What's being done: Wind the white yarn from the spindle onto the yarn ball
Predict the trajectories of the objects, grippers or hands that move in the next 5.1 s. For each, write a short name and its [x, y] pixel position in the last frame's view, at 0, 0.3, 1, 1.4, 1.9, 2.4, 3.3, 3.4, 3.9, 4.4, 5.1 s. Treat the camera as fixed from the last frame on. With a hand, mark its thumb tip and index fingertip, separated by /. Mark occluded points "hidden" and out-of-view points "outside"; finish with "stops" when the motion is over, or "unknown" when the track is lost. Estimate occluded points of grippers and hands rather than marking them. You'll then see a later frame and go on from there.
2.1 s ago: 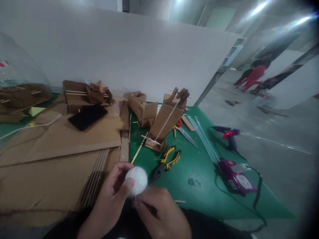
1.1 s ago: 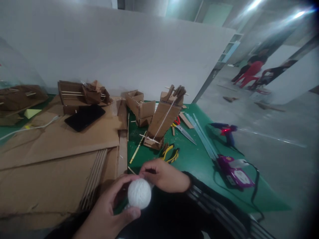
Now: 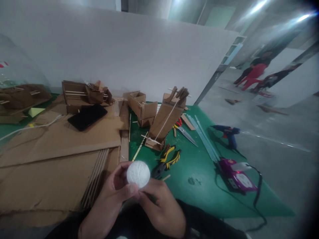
white yarn ball: [139, 175] [142, 188] [140, 181] [139, 180] [142, 189] [140, 178] [143, 186] [144, 185] [142, 181] [139, 203] [142, 182]
wooden spindle with white yarn: [164, 179] [168, 179] [181, 182] [169, 189] [159, 185] [159, 187] [160, 192] [168, 188] [192, 208] [149, 187] [186, 196]
left hand: [137, 182]/[135, 167] [139, 198]/[141, 176] [145, 190]/[138, 179] [138, 189]/[133, 179] [146, 200]/[137, 182] [140, 184]/[135, 179] [145, 194]/[139, 179] [146, 192]/[140, 177] [143, 189]/[139, 176] [137, 213]/[140, 182] [140, 183]/[141, 170]
right hand: [134, 192]/[134, 205] [141, 178]/[144, 186] [146, 191]/[145, 202] [137, 199]/[134, 210] [144, 165]/[148, 174] [144, 195]/[142, 208] [150, 167]/[151, 178] [149, 176]/[151, 188] [144, 204]/[144, 218] [145, 181]/[147, 187] [142, 207]/[142, 219]

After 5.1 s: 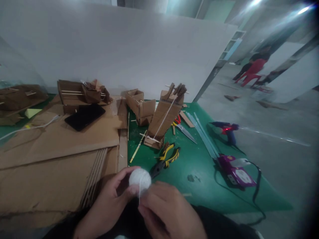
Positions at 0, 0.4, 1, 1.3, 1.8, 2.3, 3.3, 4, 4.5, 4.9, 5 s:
white yarn ball: [140, 181] [138, 191] [140, 184] [138, 180] [144, 195] [139, 175] [138, 173] [143, 182] [137, 173] [140, 179] [138, 172]
wooden spindle with white yarn: [184, 195] [153, 195] [178, 175] [169, 180] [156, 187] hidden hidden [162, 195] [156, 188] [152, 183] [162, 183]
left hand: [138, 182]/[139, 169] [135, 196]/[139, 175] [140, 188]/[139, 169] [135, 179]/[137, 168] [143, 199]/[143, 182] [135, 175]/[137, 164] [133, 173]/[133, 162] [141, 183]/[140, 169] [131, 172]/[133, 160] [138, 182]/[139, 167] [137, 174]/[138, 162]
right hand: [141, 206]/[141, 218] [144, 183]/[147, 191] [145, 189]/[147, 198] [139, 203]/[140, 216] [143, 172]/[147, 180] [143, 197]/[146, 210] [141, 194]/[147, 208] [145, 163]/[150, 174] [136, 181]/[143, 191] [142, 163]/[147, 173] [141, 174]/[145, 185]

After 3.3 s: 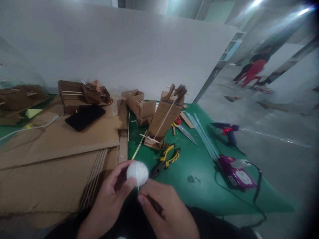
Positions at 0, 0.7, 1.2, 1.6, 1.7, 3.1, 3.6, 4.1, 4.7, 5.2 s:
white yarn ball: [138, 174] [143, 183] [137, 173] [140, 180] [138, 173] [137, 181] [137, 179] [137, 177] [141, 192] [141, 174]
wooden spindle with white yarn: hidden [162, 196] [157, 189] [152, 184] [162, 184] [151, 192] [152, 190] [154, 187] [155, 185] hidden
left hand: [133, 174]/[134, 163] [141, 184]/[140, 170] [131, 173]/[133, 161] [139, 183]/[139, 168] [137, 175]/[138, 163] [133, 181]/[134, 168] unknown
right hand: [141, 195]/[147, 209] [145, 164]/[150, 175] [136, 182]/[144, 192] [142, 164]/[147, 174] [142, 175]/[145, 186] [145, 180]/[146, 189] [142, 178]/[146, 187] [144, 185]/[143, 194] [141, 169]/[148, 177] [144, 193]/[139, 201]

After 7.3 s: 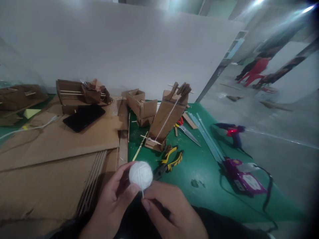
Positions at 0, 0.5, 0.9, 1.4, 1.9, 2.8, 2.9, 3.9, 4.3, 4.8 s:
white yarn ball: [141, 175] [144, 191] [141, 180] [139, 180] [145, 188] [146, 191] [146, 186] [145, 187] [140, 177] [139, 184]
wooden spindle with white yarn: [159, 187] [160, 186] [166, 189] [165, 192] [163, 195] [163, 185] [160, 197] [164, 201] [159, 200] [155, 199]
left hand: [136, 180]/[138, 164] [139, 196]/[141, 175] [138, 184]/[140, 169] [129, 182]/[136, 166] [139, 189]/[139, 172] [139, 194]/[142, 175] [139, 188]/[141, 172] [138, 188]/[141, 172] [130, 179]/[134, 166] [125, 180]/[132, 169]
right hand: [145, 199]/[145, 212] [144, 167]/[149, 174] [147, 179]/[150, 191] [135, 193]/[143, 200] [146, 168]/[154, 178] [145, 167]/[151, 174] [149, 168]/[152, 178] [145, 166]/[150, 175] [143, 202]/[141, 211] [136, 188]/[143, 195]

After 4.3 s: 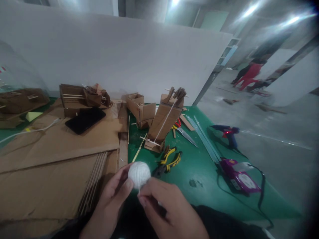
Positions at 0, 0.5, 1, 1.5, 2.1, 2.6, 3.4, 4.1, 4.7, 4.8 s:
white yarn ball: [140, 175] [139, 182] [142, 191] [138, 179] [141, 177] [140, 188] [148, 194] [148, 191] [153, 202] [153, 204]
wooden spindle with white yarn: [158, 197] [154, 196] [163, 193] [150, 196] [155, 196] [158, 196] [162, 201] [166, 202] [135, 176] [135, 176]
left hand: [130, 176]/[134, 165] [126, 177]/[133, 168] [140, 194]/[140, 178] [137, 181]/[137, 171] [131, 178]/[135, 165] [139, 199]/[137, 170] [145, 202]/[145, 174] [149, 201]/[147, 182] [147, 202]/[151, 177] [147, 204]/[150, 177]
right hand: [143, 198]/[141, 207] [136, 186]/[143, 193] [142, 175]/[144, 181] [145, 176]/[148, 187] [133, 189]/[140, 206] [138, 179]/[142, 185] [145, 170]/[145, 179] [151, 162]/[153, 172] [148, 176]/[148, 187] [149, 177]/[149, 189]

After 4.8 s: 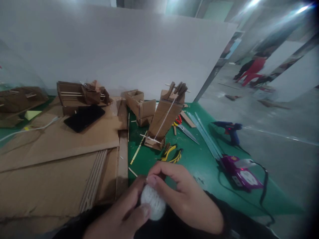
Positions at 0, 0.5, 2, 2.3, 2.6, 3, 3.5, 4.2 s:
white yarn ball: [153, 202] [145, 182] [142, 175] [140, 177] [143, 186] [141, 178] [138, 178] [141, 175]
wooden spindle with white yarn: [135, 174] hidden [166, 202] [147, 195] [163, 197] [151, 192] [149, 195] [157, 194]
left hand: [147, 202]/[150, 174] [143, 182]/[147, 167] [137, 175]/[140, 166] [133, 175]/[138, 164] [141, 183]/[141, 171] [140, 177]/[139, 169] [131, 174]/[136, 167] [140, 175]/[139, 167]
right hand: [149, 175]/[149, 187] [150, 178]/[149, 188] [147, 194]/[144, 205] [143, 186]/[144, 196] [147, 169]/[152, 175] [148, 173]/[151, 183] [141, 178]/[144, 186] [149, 180]/[146, 187]

